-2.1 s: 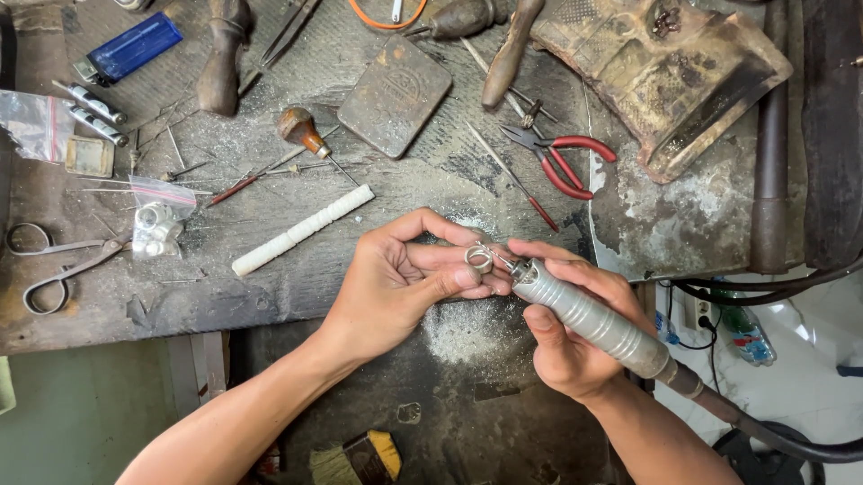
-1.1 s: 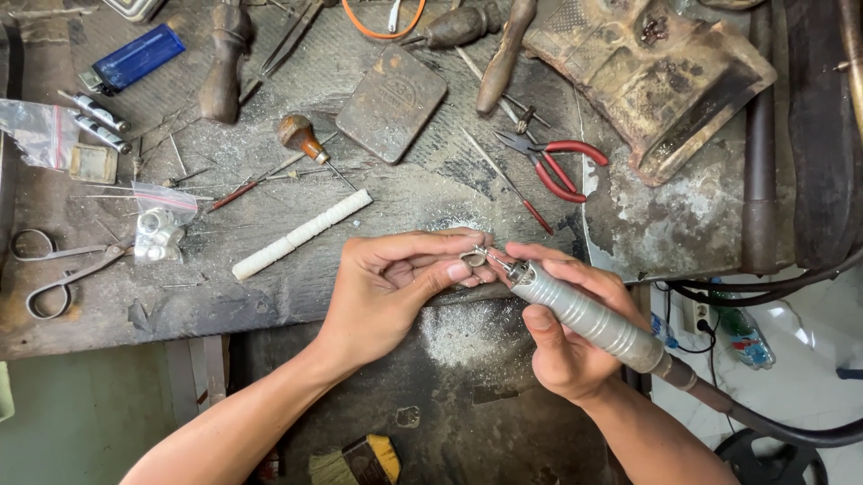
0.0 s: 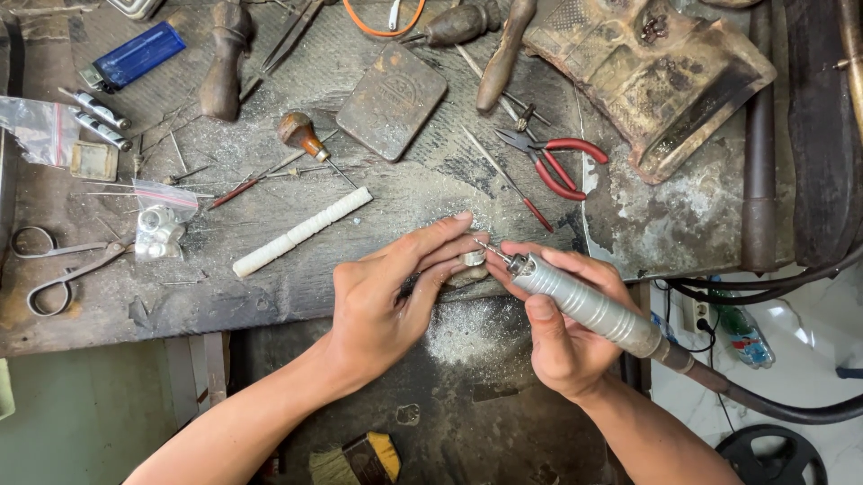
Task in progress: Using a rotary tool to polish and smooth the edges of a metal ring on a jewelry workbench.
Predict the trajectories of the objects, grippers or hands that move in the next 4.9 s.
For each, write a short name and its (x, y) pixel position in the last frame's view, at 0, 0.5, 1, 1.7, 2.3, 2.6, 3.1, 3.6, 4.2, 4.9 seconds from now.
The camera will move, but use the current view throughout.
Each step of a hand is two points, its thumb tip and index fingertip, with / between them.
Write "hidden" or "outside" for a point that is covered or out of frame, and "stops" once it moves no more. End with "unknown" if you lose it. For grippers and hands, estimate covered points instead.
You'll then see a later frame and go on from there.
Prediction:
silver rotary tool handpiece: (588, 306) (588, 304) (584, 302) (586, 302) (585, 301) (580, 300) (576, 296) (590, 290) (591, 287) (556, 315)
silver metal ring: (473, 257) (473, 252) (472, 248) (473, 253) (465, 250) (468, 257) (467, 255) (445, 237) (401, 220) (401, 220)
long white stick: (302, 232) (302, 232) (302, 232) (302, 232) (302, 232) (302, 232) (302, 232) (302, 232) (306, 227) (393, 297)
left hand: (457, 258)/(463, 222) (468, 260)/(481, 241) (467, 272)/(477, 234) (467, 275)/(472, 255) (464, 264)/(465, 240) (471, 272)/(458, 219) (475, 273)/(462, 227) (455, 253)/(443, 230) (341, 212)/(331, 185) (437, 282)/(445, 253)
right hand: (533, 298)/(547, 256) (532, 297)/(543, 253) (531, 297)/(542, 253) (530, 299)/(543, 255) (531, 297)/(541, 254) (527, 294)/(542, 252) (523, 292)/(535, 251) (538, 281)/(552, 243) (538, 281)/(557, 245) (496, 315)/(510, 269)

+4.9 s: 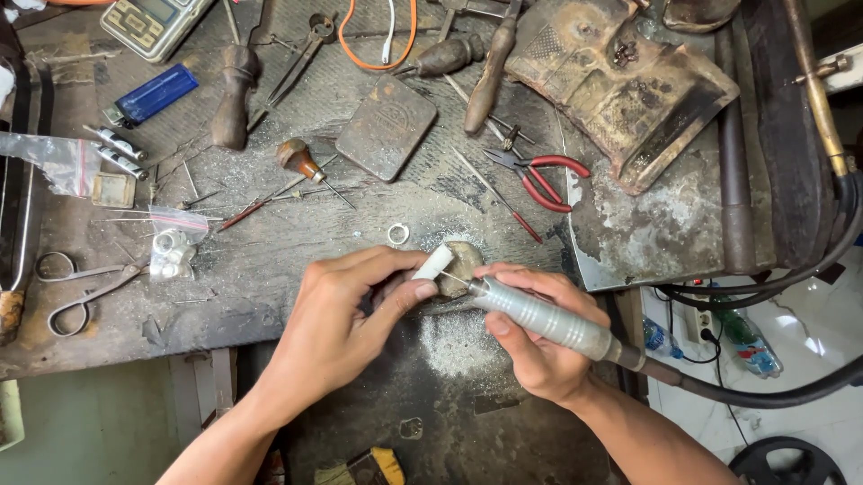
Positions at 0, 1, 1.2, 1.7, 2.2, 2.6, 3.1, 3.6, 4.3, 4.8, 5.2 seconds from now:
silver rotary tool handpiece: (545, 318) (608, 279) (611, 276) (601, 261) (576, 271) (574, 285) (563, 301) (562, 298) (559, 302) stops
silver metal ring: (398, 234) (463, 228) (462, 227) (462, 229) (466, 234) (463, 237) (459, 241) stops
long white stick: (391, 304) (331, 246) stops
left hand: (432, 289)/(439, 263) (464, 241)/(461, 215) (463, 243)/(457, 206) (463, 246)/(459, 209) (460, 246)/(470, 238) (451, 252)/(453, 252) (453, 252)/(437, 260) (454, 247)/(436, 258) (451, 247)/(435, 255) (440, 244)/(435, 259) (441, 244)/(436, 259)
right hand: (489, 320)/(501, 276) (560, 270)/(576, 245) (565, 270)/(576, 244) (564, 258)/(581, 228) (531, 272)/(553, 246) (532, 285)/(546, 251) (519, 300)/(538, 267) (518, 296)/(540, 266) (513, 297)/(533, 268) (507, 293)/(527, 261) (502, 292)/(525, 263)

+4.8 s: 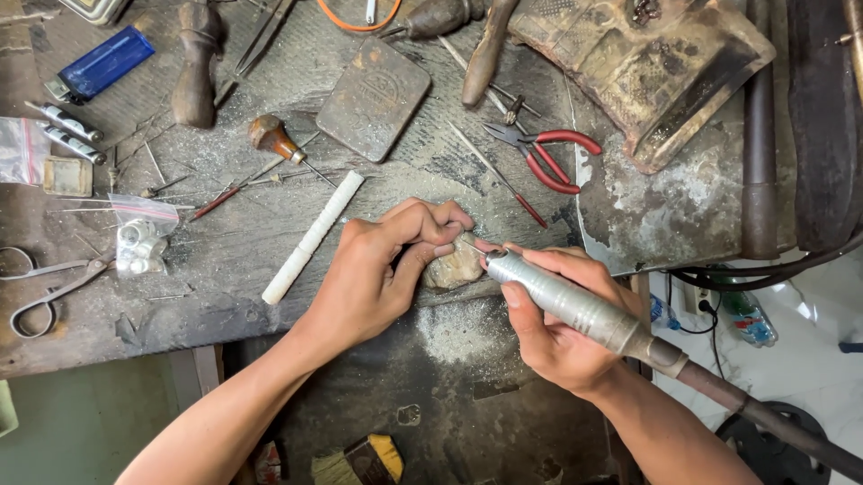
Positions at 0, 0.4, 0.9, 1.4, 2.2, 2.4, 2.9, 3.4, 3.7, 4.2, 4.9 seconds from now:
silver rotary tool handpiece: (562, 299) (561, 299) (564, 296) (564, 299) (581, 295) (567, 298) (562, 303) (556, 311) (557, 308) (591, 302) (583, 298)
left hand: (435, 235)/(429, 252) (436, 235)/(430, 252) (441, 235)/(439, 251) (442, 236)/(435, 250) (451, 241)/(442, 238) (452, 240)/(432, 247) (453, 236)/(425, 247) (450, 242)/(425, 247) (449, 240)/(431, 245) (446, 237)/(424, 248) (451, 239)/(430, 244)
right hand: (509, 289)/(531, 253) (504, 287)/(529, 255) (501, 286)/(529, 249) (499, 289)/(524, 249) (527, 291)/(552, 260) (514, 295)/(540, 261) (507, 292)/(537, 262) (495, 289)/(520, 256) (493, 288)/(520, 253) (534, 287)/(553, 256) (527, 299)/(562, 260)

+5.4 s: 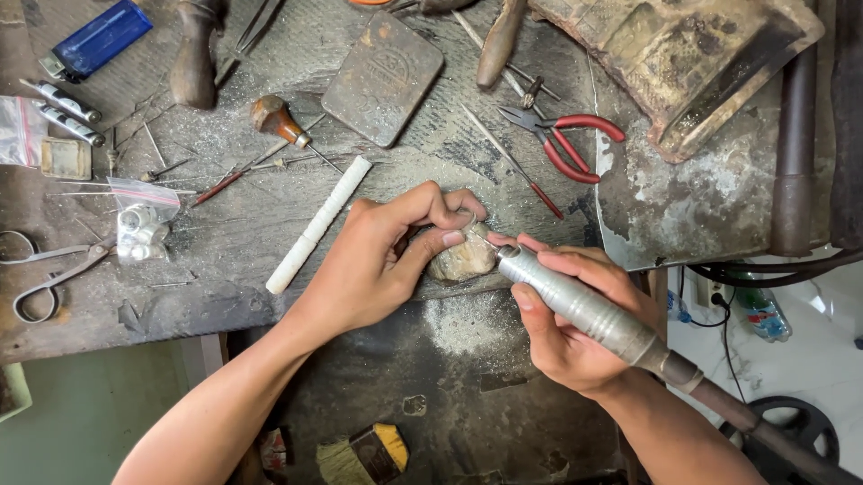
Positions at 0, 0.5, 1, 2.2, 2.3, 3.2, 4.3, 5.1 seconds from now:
silver rotary tool handpiece: (578, 303) (578, 304) (571, 308) (639, 296) (639, 296) (572, 307) (577, 298) (583, 300)
right hand: (522, 292)/(546, 255) (523, 290)/(548, 257) (504, 285)/(529, 247) (595, 299)/(608, 263) (582, 297)/(604, 261) (511, 287)/(547, 256) (499, 276)/(523, 239) (510, 283)/(533, 245)

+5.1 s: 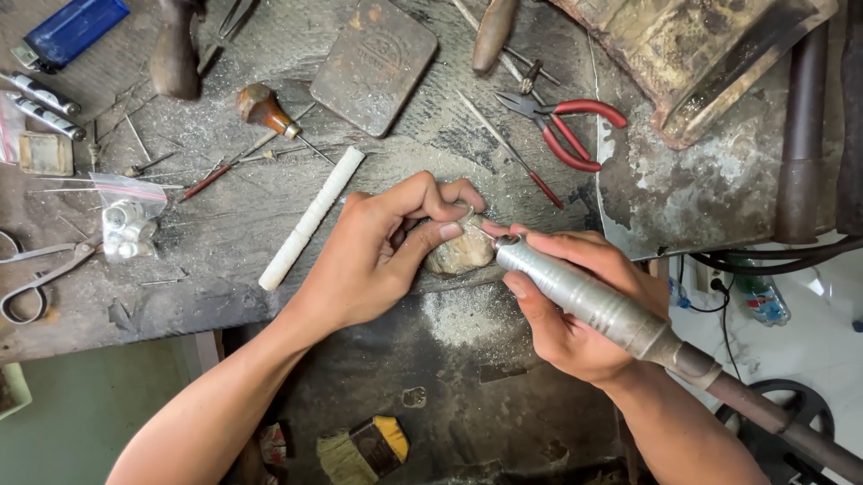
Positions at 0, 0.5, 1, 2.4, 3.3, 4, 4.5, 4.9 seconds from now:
silver rotary tool handpiece: (583, 294) (570, 298) (569, 298) (577, 298) (572, 299) (609, 290) (602, 290) (597, 292)
silver metal ring: (464, 214) (464, 215) (464, 217) (463, 215) (464, 218) (452, 202) (446, 193) (444, 189)
left hand: (456, 224)/(429, 233) (453, 218)/(433, 232) (447, 218)/(434, 235) (459, 225)/(443, 227) (455, 228)/(443, 239) (452, 222)/(461, 187) (445, 212)/(445, 182) (436, 202)/(436, 176)
right hand: (508, 276)/(531, 238) (492, 277)/(516, 234) (488, 275)/(515, 229) (503, 275)/(525, 237) (492, 275)/(516, 233) (541, 270)/(561, 236) (530, 279)/(553, 238) (526, 276)/(548, 240)

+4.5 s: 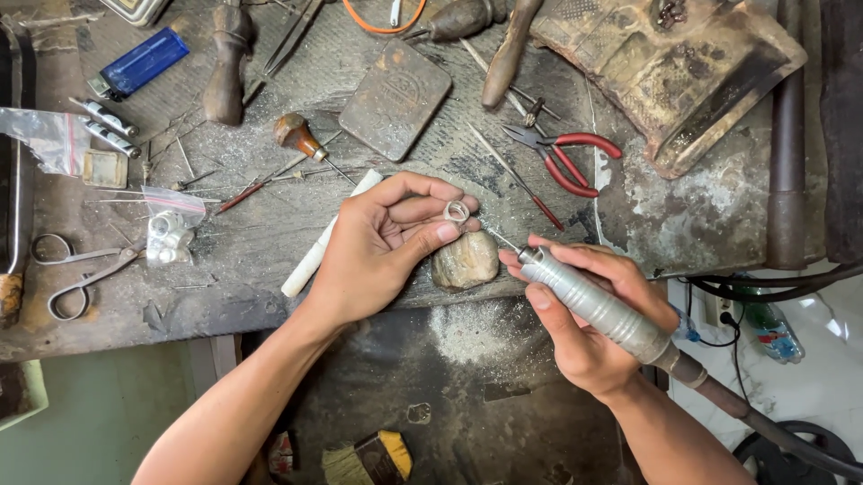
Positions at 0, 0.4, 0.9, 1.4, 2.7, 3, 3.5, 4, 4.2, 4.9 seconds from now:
silver rotary tool handpiece: (597, 303) (594, 305) (594, 286) (595, 267) (587, 270) (587, 270) (587, 272) (586, 273) (587, 272) (641, 206)
silver metal ring: (456, 212) (454, 209) (463, 219) (467, 228) (468, 230) (466, 232) (460, 234) (455, 235) (453, 231) (446, 235)
left hand: (455, 229)/(455, 202) (447, 220)/(447, 197) (458, 233)/(464, 208) (460, 240)/(457, 193) (463, 245)/(459, 195) (460, 244)/(457, 196) (462, 252)/(448, 194) (464, 255)/(437, 199) (458, 245)/(434, 193) (461, 251)/(447, 225)
right hand: (531, 291)/(553, 255) (528, 289)/(549, 257) (534, 268)/(552, 237) (538, 256)/(553, 222) (527, 262)/(547, 229) (527, 263)/(544, 230) (526, 263)/(544, 233) (527, 264)/(542, 234) (526, 263)/(542, 233) (620, 210)/(605, 190)

